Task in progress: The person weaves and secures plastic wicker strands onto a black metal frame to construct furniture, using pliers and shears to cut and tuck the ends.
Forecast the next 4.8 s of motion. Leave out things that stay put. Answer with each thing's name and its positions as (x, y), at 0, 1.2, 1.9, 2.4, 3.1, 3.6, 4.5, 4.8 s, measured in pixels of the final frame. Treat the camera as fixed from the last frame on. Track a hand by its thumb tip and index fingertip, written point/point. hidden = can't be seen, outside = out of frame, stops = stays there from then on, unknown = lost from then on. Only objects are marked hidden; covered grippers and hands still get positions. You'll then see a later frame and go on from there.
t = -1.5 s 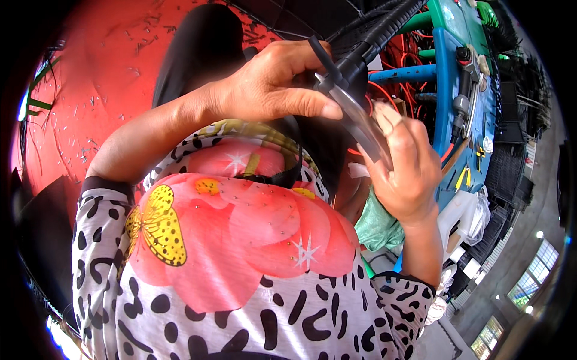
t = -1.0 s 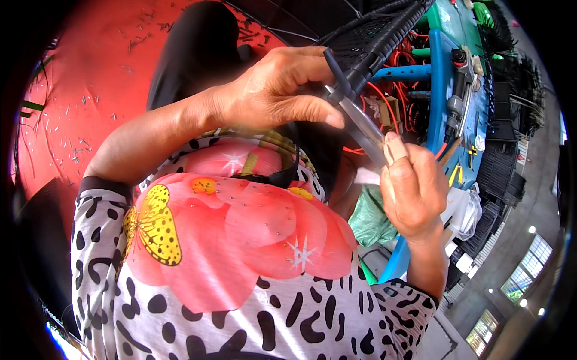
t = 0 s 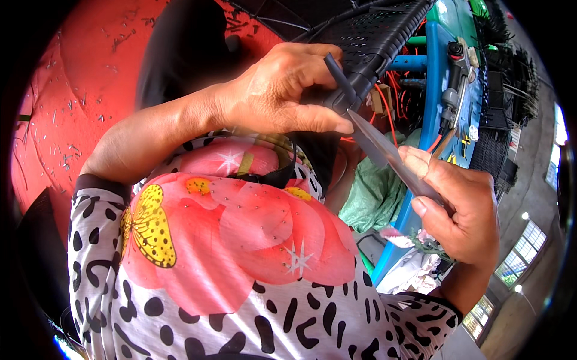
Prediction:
flat tapered metal weaving tool: (397, 162) (378, 129) (326, 141) (309, 152) (367, 145) (364, 155) (389, 154) (392, 158)
yellow-handled shears: (451, 162) (451, 162) (451, 162) (444, 155) (438, 159) (444, 155) (453, 161) (478, 152)
black wicker furniture frame: (356, 27) (348, 22) outside outside outside outside outside outside
short black wicker strand: (339, 76) (334, 61) (232, 42) (212, 50) (289, 54) (282, 58) (321, 79) (325, 96)
left hand: (340, 132)/(338, 99) (333, 122)/(321, 80) (248, 85)/(258, 39) (231, 94)/(241, 37) (303, 120)/(293, 84) (251, 83)/(258, 53) (323, 112)/(339, 99) (318, 111)/(331, 97)
right hand: (428, 198)/(407, 151) (392, 151)/(380, 110) (443, 148)/(445, 142) (447, 152)/(457, 155) (436, 156)/(447, 148) (430, 144)/(443, 151) (443, 155)/(452, 157) (479, 153)/(480, 133)

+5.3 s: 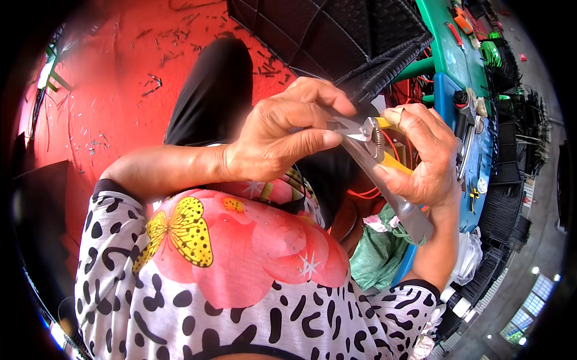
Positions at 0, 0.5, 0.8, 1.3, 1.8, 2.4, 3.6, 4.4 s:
flat tapered metal weaving tool: (383, 180) (380, 181) (378, 184) (382, 184) (382, 184) (392, 190) hidden hidden
yellow-handled shears: (377, 138) (368, 137) (370, 139) (467, 174) (462, 190) (455, 208) stops
black wicker furniture frame: (343, 40) (339, 42) (339, 44) (341, 46) (342, 55) (361, 74) (372, 85) (380, 104)
short black wicker strand: (334, 125) (332, 125) (333, 124) (327, 112) (321, 102) (343, 124) (354, 134) (364, 149)
left hand: (334, 143)/(321, 145) (330, 140)/(341, 136) (332, 138)/(346, 134) (323, 146)/(336, 129) (308, 137)/(319, 85) (341, 162)/(342, 129) (351, 171)/(341, 139) (356, 185)/(353, 151)
right hand: (377, 163)/(389, 114) (369, 160)/(379, 112) (368, 163)/(377, 119) (468, 161)/(472, 154) (445, 188)/(440, 133) (395, 227)/(399, 182) (369, 182)/(369, 169) (378, 186)/(380, 194)

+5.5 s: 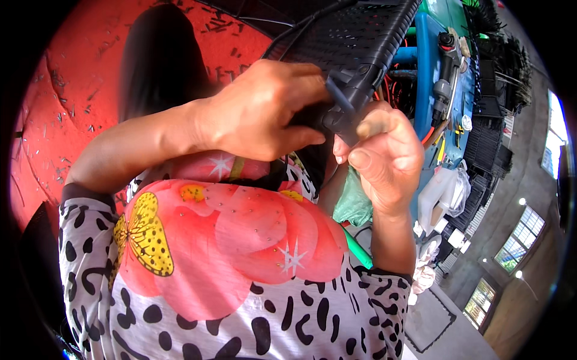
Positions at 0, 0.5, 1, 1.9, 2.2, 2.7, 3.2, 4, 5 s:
black wicker furniture frame: (347, 36) (351, 44) (356, 40) (341, 41) (322, 25) (317, 7) (339, 9) (356, 29) outside
short black wicker strand: (339, 95) (333, 89) (324, 92) (302, 119) (281, 91) (267, 84) (326, 105) (373, 103) (377, 26)
left hand: (309, 126)/(316, 98) (331, 96)/(312, 119) (331, 119)/(296, 120) (319, 100)/(270, 107) (295, 76)/(273, 90) (278, 62)/(248, 84) (324, 90)/(316, 101) (334, 143)/(340, 114) (303, 70)/(309, 45)
right hand: (345, 139)/(358, 136) (329, 136)/(362, 105) (313, 137)/(360, 86) (318, 108)/(337, 71) (301, 101)/(314, 69) (352, 85)/(361, 59) (325, 121)/(337, 72) (386, 139)/(382, 122) (391, 30)/(388, 15)

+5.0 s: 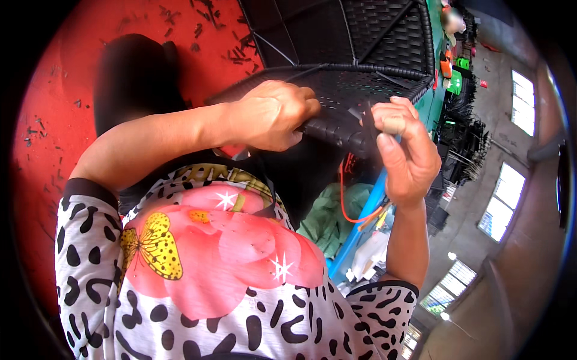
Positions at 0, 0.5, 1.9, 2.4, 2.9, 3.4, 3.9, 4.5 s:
black wicker furniture frame: (343, 63) (350, 79) (337, 67) (339, 67) (336, 68) (336, 68) (343, 76) (345, 74)
short black wicker strand: (370, 126) (365, 140) (363, 144) (364, 142) (360, 143) (363, 144) (366, 144) (358, 144)
left hand: (292, 129)/(306, 110) (299, 158)/(313, 137) (317, 155)/(325, 139) (321, 168)/(334, 148) (321, 167)/(334, 150) (323, 168)/(334, 149) (316, 166)/(329, 145) (314, 172)/(317, 151)
right hand: (378, 133)/(382, 122) (367, 185)/(376, 161) (374, 177)/(375, 160) (383, 182)/(384, 172) (393, 181)/(377, 178) (380, 194)/(382, 177) (356, 194)/(367, 170) (348, 192)/(362, 174)

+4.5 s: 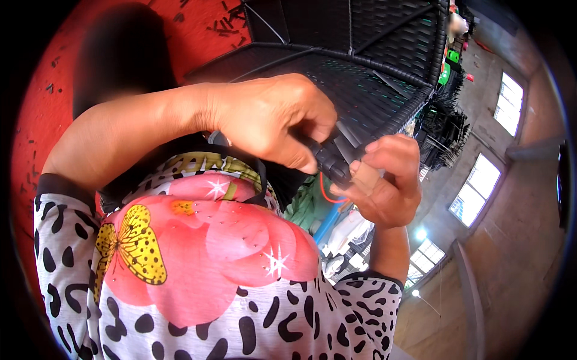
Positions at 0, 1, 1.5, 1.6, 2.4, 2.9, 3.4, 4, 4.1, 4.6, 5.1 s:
black wicker furniture frame: (341, 63) (341, 58) (340, 57) (337, 60) (330, 47) (338, 44) (335, 40) (341, 39) (347, 35) (342, 50) (347, 60)
short black wicker strand: (347, 137) (351, 144) (373, 149) (365, 150) (354, 126) (347, 111) hidden hidden hidden hidden (364, 137)
left hand: (300, 161)/(303, 139) (312, 180)/(314, 155) (318, 172)/(320, 141) (314, 162)/(313, 136) (317, 135)/(309, 111) (320, 128)/(318, 104) (326, 129)/(324, 98) (340, 140)/(342, 100) (341, 146)/(347, 112) (343, 128)/(346, 128) (347, 133)/(346, 140)
right hand: (333, 182)/(351, 168) (358, 169)/(367, 143) (359, 155)/(389, 118) (355, 156)/(386, 120) (320, 124)/(337, 118) (331, 112)/(342, 111) (323, 94)/(331, 94) (331, 104)/(339, 96) (334, 114)/(342, 104) (372, 97)/(377, 76) (367, 148)/(371, 135)

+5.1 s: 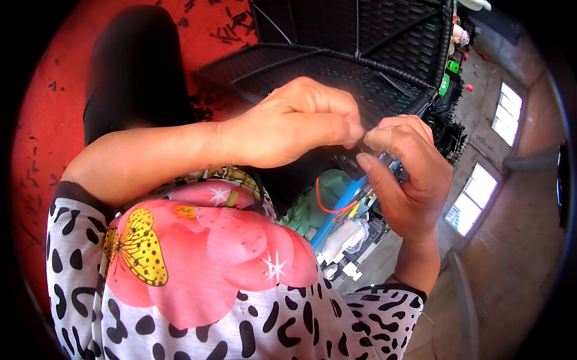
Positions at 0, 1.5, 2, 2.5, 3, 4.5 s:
short black wicker strand: (362, 144) hidden (360, 136) (357, 134) (357, 136) (361, 141)
left hand: (344, 139)/(342, 146) (337, 168)/(346, 151) (336, 168)/(342, 147) (333, 168)/(341, 147) (335, 170)/(343, 149) (328, 169)/(342, 156)
right hand: (365, 156)/(371, 142) (366, 167)/(364, 161) (347, 179)/(370, 156) (345, 175)/(361, 153) (342, 176)/(358, 169) (347, 186)/(358, 181)

